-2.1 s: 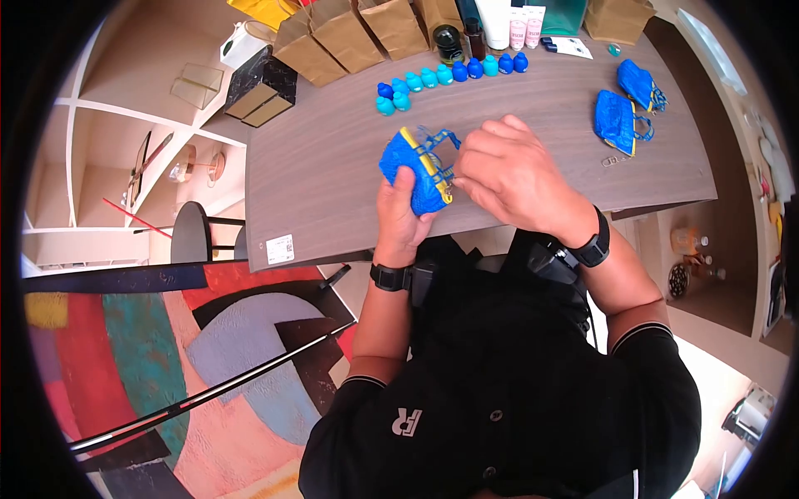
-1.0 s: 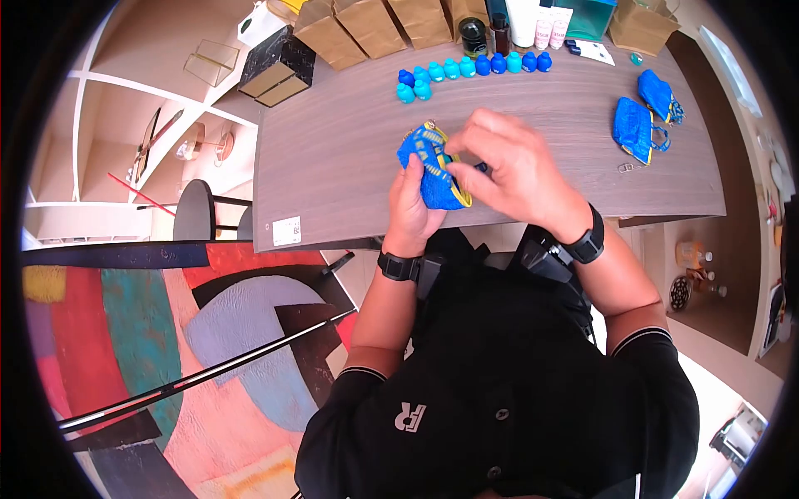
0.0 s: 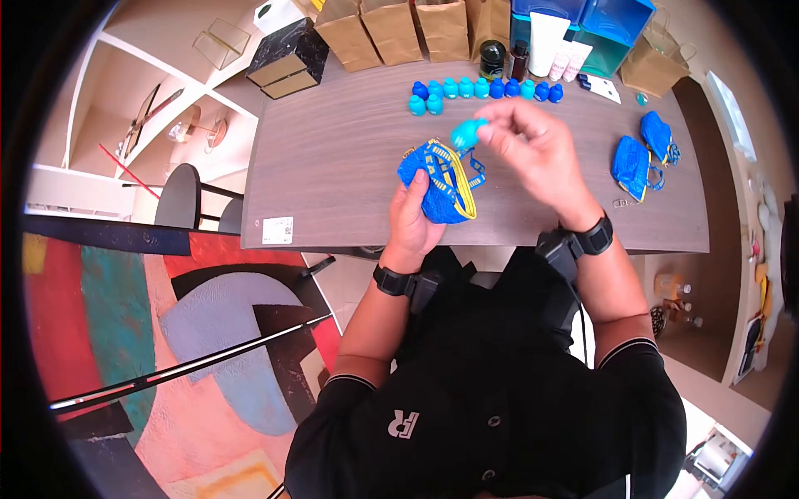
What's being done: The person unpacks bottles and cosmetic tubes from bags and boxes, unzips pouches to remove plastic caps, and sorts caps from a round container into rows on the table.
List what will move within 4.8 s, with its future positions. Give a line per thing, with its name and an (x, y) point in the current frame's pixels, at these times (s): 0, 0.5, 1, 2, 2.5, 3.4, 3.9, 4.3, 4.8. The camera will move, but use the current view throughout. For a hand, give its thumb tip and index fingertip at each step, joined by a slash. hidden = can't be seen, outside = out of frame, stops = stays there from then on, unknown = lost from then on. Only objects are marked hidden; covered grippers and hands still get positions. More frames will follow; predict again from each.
blue zip pouch with yellow trim: (438, 182) (441, 189) (439, 189) (434, 190) (437, 189) (432, 191) (418, 191) stops
turquoise plastic cap: (467, 135) (452, 103) stops
turquoise plastic cap: hidden hidden hidden hidden hidden hidden (419, 176) (454, 141) (501, 98)
left hand: (418, 175)/(431, 150) (423, 177)/(437, 155) (402, 170)/(434, 152) (400, 173)/(437, 155) (403, 173)/(434, 154) (382, 169)/(420, 156) (379, 174)/(429, 170) (394, 171)/(431, 157) (382, 172)/(432, 177)
right hand: (480, 134)/(477, 122) (456, 99)/(454, 90) (463, 95)/(460, 83) (457, 206)/(455, 196) (451, 193)/(456, 189) (470, 101)/(478, 94) (465, 155)/(464, 139) (447, 188)/(435, 171) (507, 103)/(510, 92)

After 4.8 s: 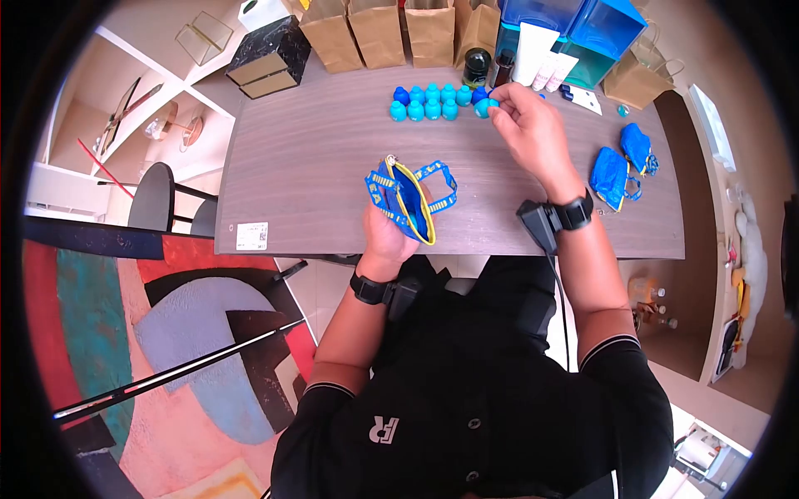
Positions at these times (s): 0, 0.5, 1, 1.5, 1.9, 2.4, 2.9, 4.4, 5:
blue zip pouch with yellow trim: (403, 201) (407, 202) (406, 203) (410, 210) (407, 212) (416, 209) (417, 209) (417, 207) (572, 139)
turquoise plastic cap: (486, 107) (468, 111) stops
turquoise plastic cap: hidden hidden hidden hidden (426, 205) (495, 119) (487, 111) stops
left hand: (362, 180)/(412, 185) (369, 179)/(407, 176) (373, 177)/(413, 167) (373, 177)/(413, 176) (369, 179)/(410, 174) (372, 179)/(412, 176) (369, 179)/(410, 180) (369, 180)/(407, 175) (386, 180)/(425, 188)
right hand: (491, 113)/(495, 102) (474, 110)/(475, 100) (460, 204)/(453, 185) (434, 235)/(438, 226) (443, 212)/(439, 197) (497, 116)/(497, 109) (495, 118)/(494, 100) (471, 194)/(474, 155) (584, 160)/(595, 127)

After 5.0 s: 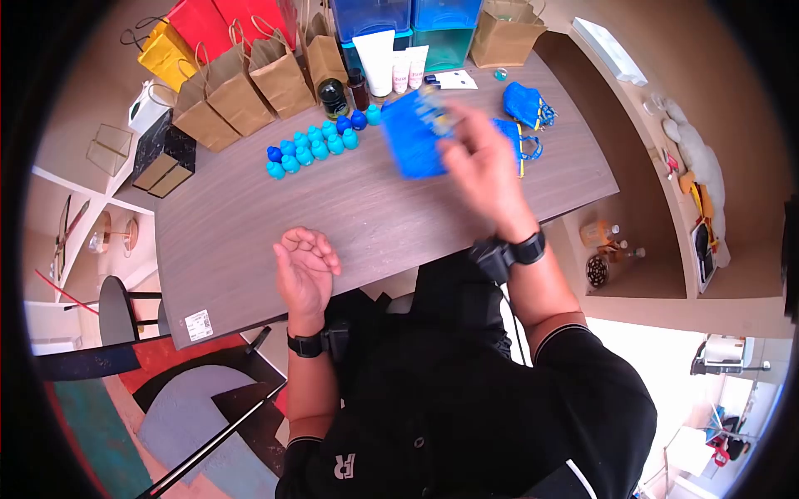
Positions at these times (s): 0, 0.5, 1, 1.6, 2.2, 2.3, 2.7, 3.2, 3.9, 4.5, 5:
blue zip pouch with yellow trim: (417, 135) (485, 121) (485, 122) (505, 118) stops
oval floral tin base: hidden hidden hidden hidden hidden hidden hidden hidden hidden outside (263, 15)
left hand: (270, 245)/(306, 238) (273, 244)/(308, 240) (275, 247)/(307, 242) (294, 250)/(317, 249) (192, 177)/(214, 178) (175, 160)/(196, 162) (206, 143)/(221, 152) (205, 142)/(221, 148) (207, 141)/(221, 149) (207, 141)/(221, 147) (197, 145)/(210, 152)
right hand: (443, 149)/(443, 109) (486, 123)/(507, 99) (486, 130)/(506, 99) (510, 127)/(522, 100) (462, 167)/(463, 156) (466, 160)/(466, 149) outside outside outside unknown

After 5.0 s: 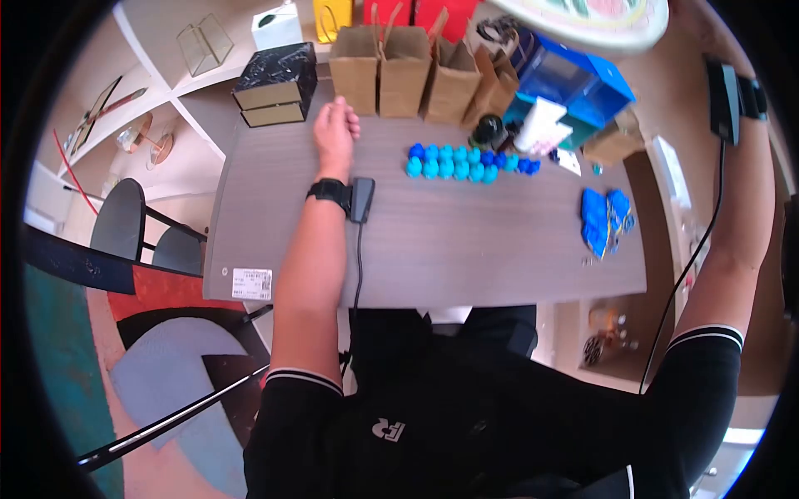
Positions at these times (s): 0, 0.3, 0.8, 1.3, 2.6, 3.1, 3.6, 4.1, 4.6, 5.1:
oval floral tin base: (501, 33) (507, 121) (498, 270) (488, 261) stops
oval floral tin lid: (587, 12) (527, 229) (493, 257) (488, 257) (488, 257) (491, 256) (491, 260) (293, 182) (244, 189) (271, 195)
left hand: (341, 97)/(350, 112) (327, 116)/(344, 120) (476, 321)/(451, 234) (480, 310)/(466, 237) (489, 314)/(460, 241) (488, 313)/(464, 243) (482, 303)/(461, 249) (264, 222)/(257, 210) (214, 192)/(202, 198) (403, 151)/(402, 143)

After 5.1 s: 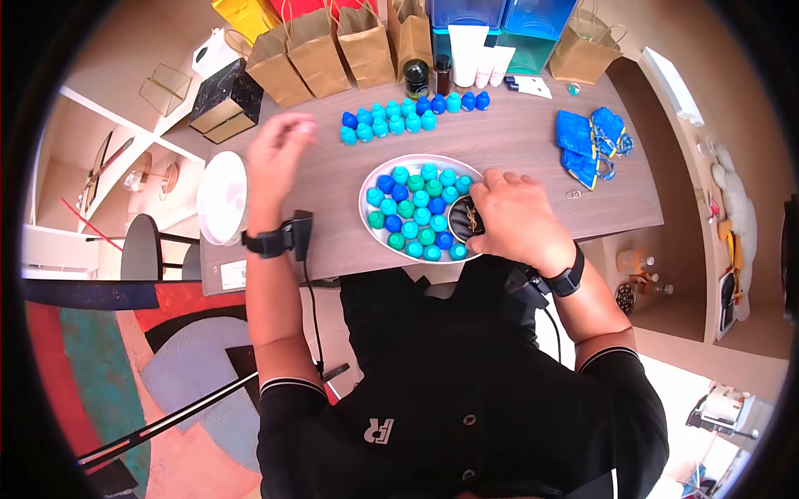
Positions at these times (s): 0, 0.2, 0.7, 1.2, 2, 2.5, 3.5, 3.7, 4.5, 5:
round black and gold compact: (469, 220) (468, 219) (470, 212) (532, 105) (535, 103) (523, 103) stops
turquoise plastic cap: (466, 185) (466, 185) (466, 185) (466, 185) (466, 185) (461, 184) (451, 120) (451, 118) (443, 120) (443, 120)
left hand: (305, 128)/(307, 121) (376, 139)/(377, 137) (390, 169)/(391, 162) (390, 167)/(391, 159) (389, 168)/(389, 158) (385, 170)/(394, 159) (378, 172)/(390, 160) (377, 172)/(389, 161) (374, 173)/(389, 159) (368, 172)/(386, 153)
right hand: (477, 238)/(483, 199) (480, 239)/(485, 200) (482, 234)/(482, 187) (528, 119)/(541, 96) (537, 111)/(541, 85) (471, 184)/(465, 176) (459, 115)/(458, 108) (458, 114)/(456, 107) (473, 138)/(471, 124) (467, 243)/(474, 228)

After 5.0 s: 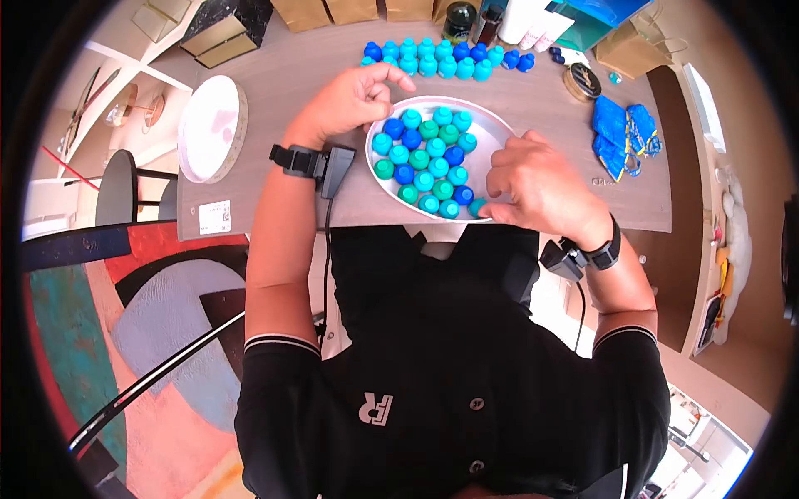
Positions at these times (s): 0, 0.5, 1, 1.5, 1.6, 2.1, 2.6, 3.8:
turquoise plastic cap: (478, 208) (485, 192) (516, 78) (501, 72) stops
turquoise plastic cap: (467, 142) (467, 142) (467, 142) (467, 142) (467, 142) (467, 142) (459, 131) (505, 72)
left hand: (387, 111)/(412, 92) (383, 108)/(404, 92) (353, 64)/(366, 68) (281, 42)/(302, 39) (282, 42)/(303, 40) (285, 42)/(303, 40) (289, 42)/(304, 40) (294, 42)/(310, 39)
right hand: (492, 212)/(505, 198) (498, 193)/(503, 181) (529, 80)/(529, 70) (511, 73)/(509, 62) (510, 73)/(508, 61) (504, 115)/(497, 97) (484, 139)/(484, 135) (524, 84)/(519, 67)

